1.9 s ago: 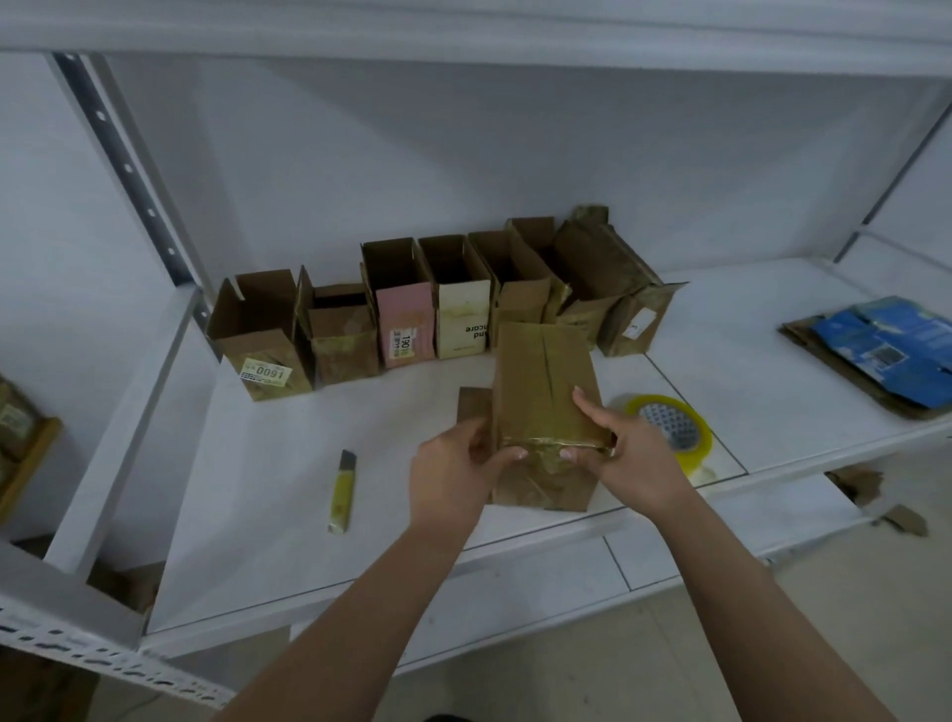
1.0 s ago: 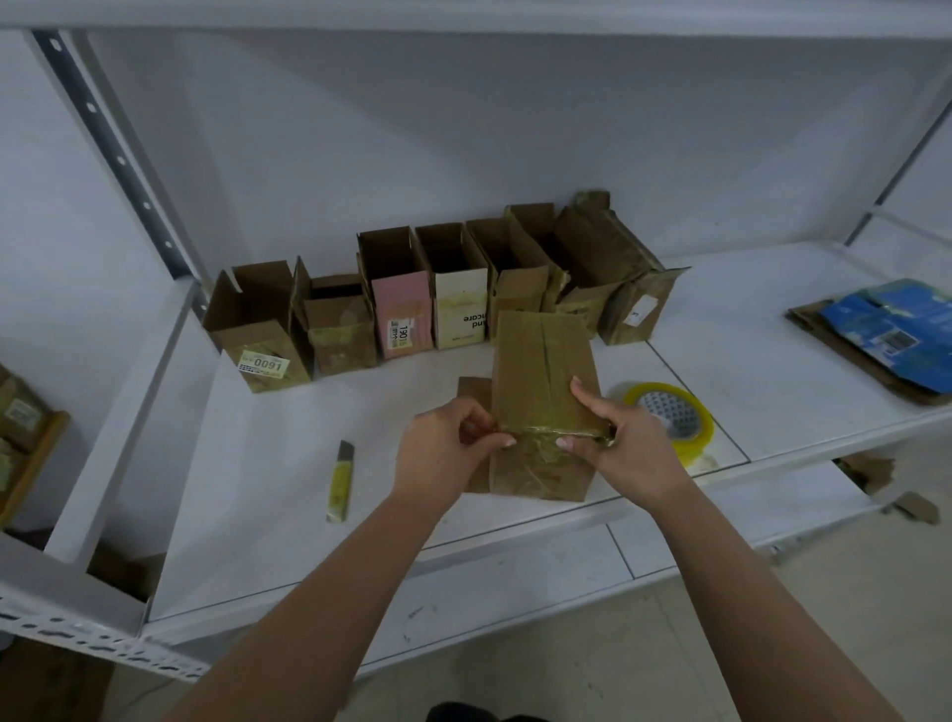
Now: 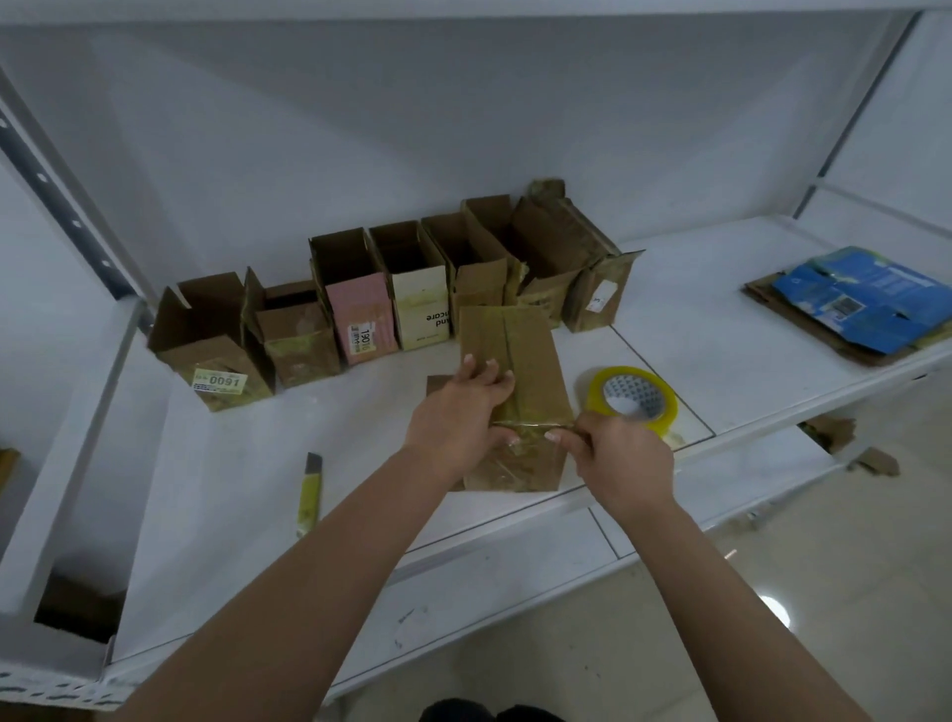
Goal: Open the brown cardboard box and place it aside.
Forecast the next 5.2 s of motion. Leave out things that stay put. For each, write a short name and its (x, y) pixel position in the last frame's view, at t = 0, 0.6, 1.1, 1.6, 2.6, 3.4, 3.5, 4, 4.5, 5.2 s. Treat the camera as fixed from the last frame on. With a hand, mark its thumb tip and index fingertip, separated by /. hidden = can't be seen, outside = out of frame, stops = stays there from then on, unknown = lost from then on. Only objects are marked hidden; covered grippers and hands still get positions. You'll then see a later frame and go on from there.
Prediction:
large brown cardboard box: (510, 402) (510, 401) (508, 402) (512, 399) (516, 343) (476, 403) (473, 401) (478, 402) (332, 429) (222, 437)
yellow utility knife: (309, 494) (309, 494) (309, 494) (309, 494) (309, 494) (309, 494) (309, 494) (331, 490) (133, 438) (6, 328)
left hand: (515, 430)/(512, 364) (516, 432)/(515, 363) (515, 429)/(513, 362) (546, 419)/(516, 366) (432, 293)/(448, 300) (413, 373)/(407, 372) (387, 381)/(396, 387) (298, 512)/(289, 506) (147, 461)/(171, 450) (26, 361)/(48, 348)
right hand: (549, 427)/(582, 442) (570, 432)/(585, 440) (542, 422)/(570, 423) (566, 381)/(557, 364) (593, 376)/(574, 388) (521, 400)/(521, 414) (521, 398)/(520, 414) (513, 399)/(510, 412) (362, 421)/(352, 441) (227, 419)/(267, 422)

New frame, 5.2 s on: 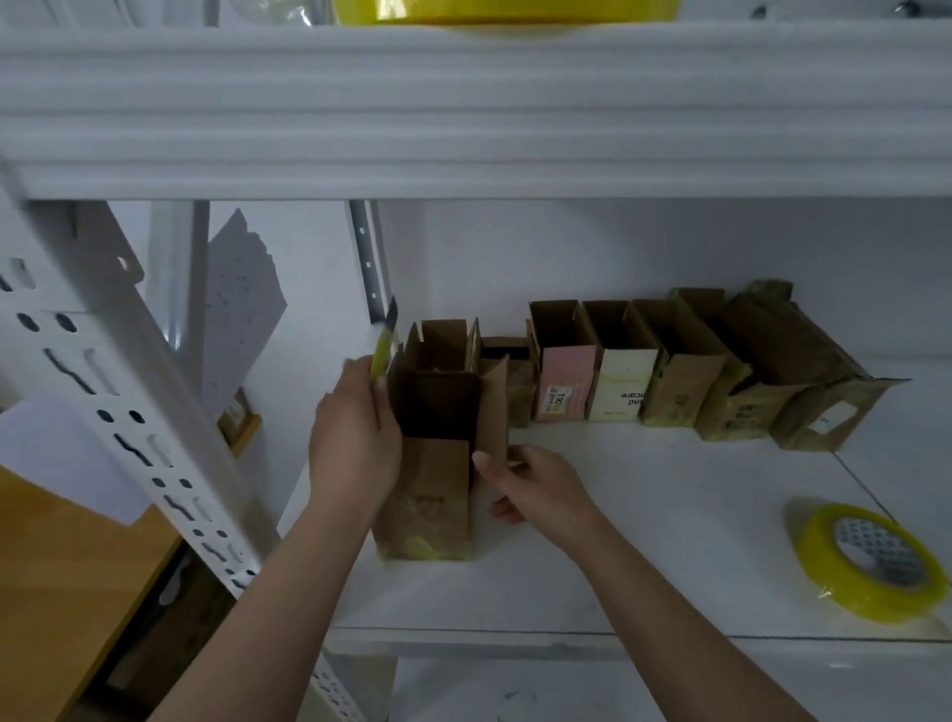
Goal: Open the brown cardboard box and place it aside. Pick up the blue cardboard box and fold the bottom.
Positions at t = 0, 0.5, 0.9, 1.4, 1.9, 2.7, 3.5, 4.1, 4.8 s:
blue cardboard box: outside outside outside outside outside outside outside outside (942, 464)
yellow utility knife: (382, 348) (584, 501) (567, 513) (545, 528) stops
left hand: (375, 372)/(382, 364) (569, 510)/(570, 498) (565, 543)/(555, 496) (817, 579)/(808, 533) outside outside outside outside (799, 400)/(808, 378)
right hand: (474, 451)/(489, 460) (687, 511)/(671, 528) (667, 550)/(658, 560) (896, 627)/(904, 596) outside outside outside outside outside

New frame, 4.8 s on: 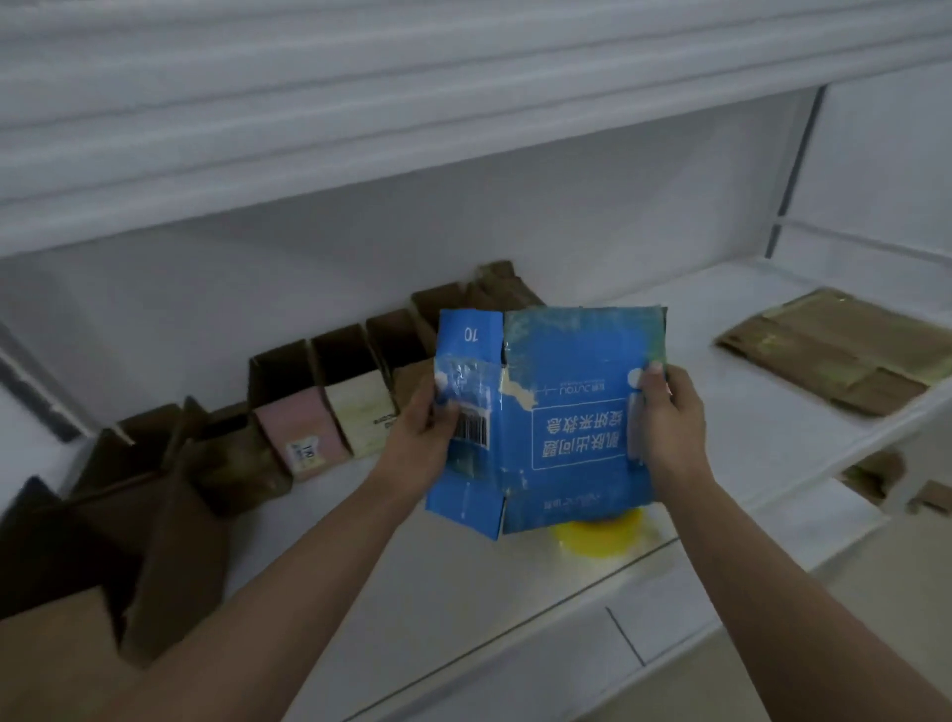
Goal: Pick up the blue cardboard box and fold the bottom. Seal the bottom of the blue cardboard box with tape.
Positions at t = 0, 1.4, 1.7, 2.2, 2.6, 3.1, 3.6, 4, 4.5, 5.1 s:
blue cardboard box: (547, 420) (397, 543) (387, 554) (372, 562) (369, 558) (391, 569) (401, 568) (373, 610) (310, 625) (310, 625)
yellow tape roll: (599, 529) (599, 529) (599, 529) (599, 529) (599, 529) (585, 498) (558, 485) (380, 523) (374, 526) (356, 509)
left hand: (453, 393)/(459, 368) (326, 518)/(332, 490) (311, 511)/(305, 487) (272, 520)/(299, 493) (323, 495)/(333, 452) (393, 592)/(381, 481) (401, 596)/(386, 482) (368, 580)/(370, 481) (318, 460)/(375, 497) (294, 490)/(334, 477)
right hand: (649, 362)/(633, 375) (430, 472)/(432, 461) (432, 464)/(442, 450) (451, 469)/(442, 476) (437, 477)/(442, 477) (556, 533)/(556, 476) (533, 440)/(540, 412) (339, 440)/(345, 451) (330, 426)/(344, 458) (333, 479)/(359, 490)

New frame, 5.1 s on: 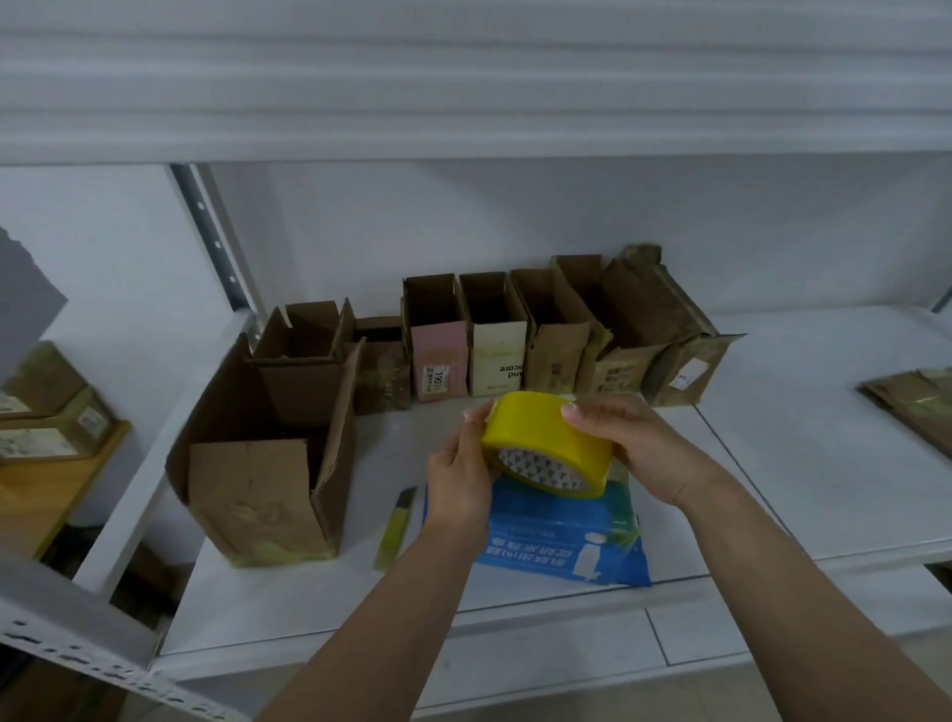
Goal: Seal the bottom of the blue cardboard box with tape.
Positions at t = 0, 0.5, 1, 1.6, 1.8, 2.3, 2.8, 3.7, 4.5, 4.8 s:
blue cardboard box: (553, 529) (553, 529) (553, 529) (542, 514) (541, 514) (539, 515) (549, 517) stops
yellow tape roll: (547, 444) (562, 456) (588, 451) (567, 450) (566, 447) (563, 447) (563, 449) (570, 449) (569, 444) (639, 454)
yellow utility knife: (394, 530) (394, 530) (394, 530) (394, 530) (394, 530) (394, 530) (394, 530) (399, 420) (476, 384) (484, 387)
left hand: (473, 411)/(503, 409) (435, 425)/(463, 413) (435, 418)/(461, 409) (447, 458)/(463, 460) (456, 463)/(476, 474) (468, 457)/(475, 486) (502, 456)/(517, 436) (417, 449)/(416, 441) (476, 391)/(482, 394) (480, 396)/(476, 385)
right hand: (552, 413)/(543, 429) (492, 400)/(562, 422) (560, 393)/(570, 421) (522, 400)/(538, 415) (517, 392)/(535, 410) (513, 389)/(536, 411) (511, 389)/(539, 417) (519, 391)/(547, 416) (561, 389)/(554, 408) (582, 394)/(625, 424)

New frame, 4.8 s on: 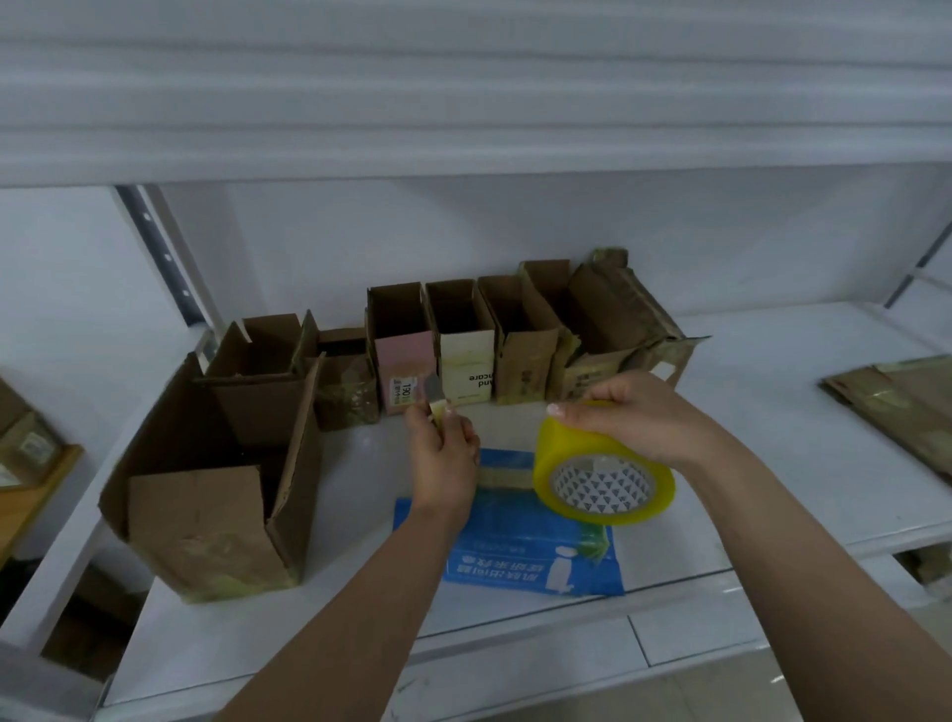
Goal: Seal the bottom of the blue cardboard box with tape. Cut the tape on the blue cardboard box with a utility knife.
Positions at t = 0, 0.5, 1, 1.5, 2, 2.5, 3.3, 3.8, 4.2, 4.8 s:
blue cardboard box: (519, 530) (525, 534) (524, 519) (525, 525) (529, 534) (529, 534) (530, 526) (506, 513) (508, 510) (550, 527)
yellow tape roll: (602, 467) (591, 466) (726, 499) (667, 560) (678, 564) (697, 562) (701, 595) (692, 600) (724, 595) (734, 578)
yellow utility knife: (439, 406) (484, 414) (486, 412) (511, 415) (603, 465) (633, 493) (636, 486) (599, 443) (608, 443) (629, 505)
left hand: (445, 410)/(442, 398) (488, 412)/(497, 421) (489, 414)/(498, 422) (509, 415)/(516, 426) (595, 453)/(598, 489) (617, 481)/(608, 508) (616, 475)/(603, 507) (615, 466)/(577, 451) (588, 491)/(574, 445) (583, 546)/(601, 500)
right hand: (546, 406)/(591, 434) (531, 397)/(569, 434) (625, 438)/(654, 443) (597, 492)/(611, 496) (640, 507)/(628, 506) (648, 491)/(634, 502) (665, 500)/(667, 524) (664, 512)/(666, 541) (713, 505)/(701, 516) (703, 486)/(692, 495)

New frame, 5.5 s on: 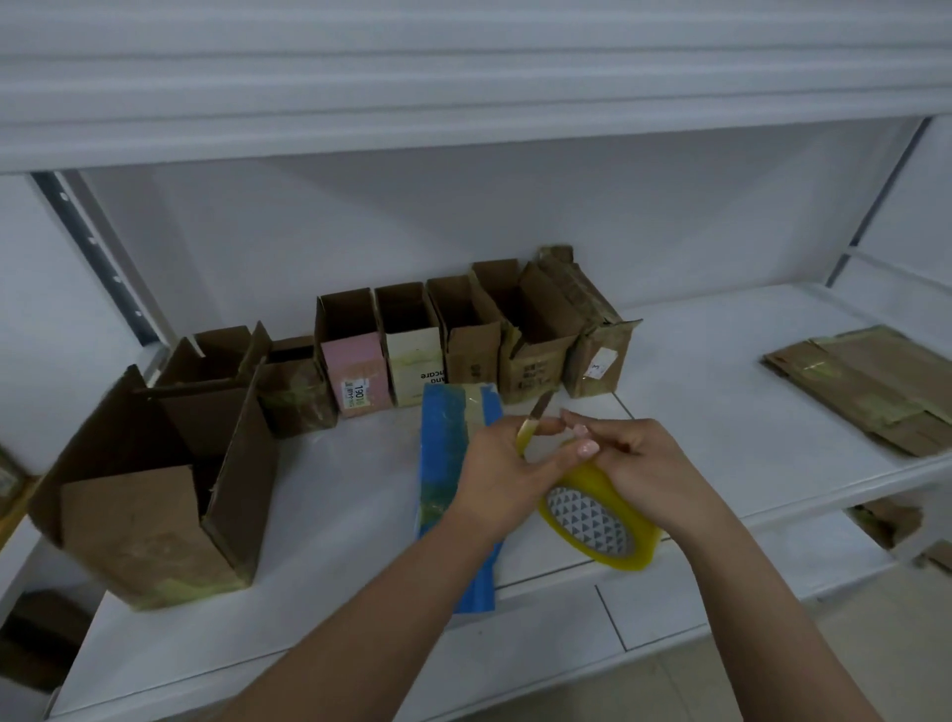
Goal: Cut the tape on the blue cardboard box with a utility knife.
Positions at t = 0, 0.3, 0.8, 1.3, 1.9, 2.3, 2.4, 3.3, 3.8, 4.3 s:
yellow tape roll: (598, 517) (602, 523) (595, 502) (598, 523) (607, 537) (568, 560) (561, 560) (553, 559) (604, 551) (619, 565)
yellow utility knife: (528, 427) (535, 423) (488, 412) (375, 434) (322, 498) (365, 529) (374, 533) (504, 441) (515, 465) (538, 497)
left hand: (599, 439)/(570, 429) (593, 438)/(583, 452) (517, 402)/(518, 422) (437, 414)/(421, 449) (368, 476)/(358, 512) (394, 506)/(406, 531) (395, 510)/(409, 524) (508, 437)/(501, 489) (514, 453)/(503, 493) (511, 494)/(498, 510)
right hand: (569, 428)/(548, 411) (580, 430)/(556, 413) (574, 461)/(577, 410) (595, 454)/(576, 444) (531, 469)/(553, 476) (503, 493)/(523, 504) (497, 491)/(516, 502) (514, 500)/(519, 509) (544, 495)/(541, 503) (572, 486)/(564, 500)

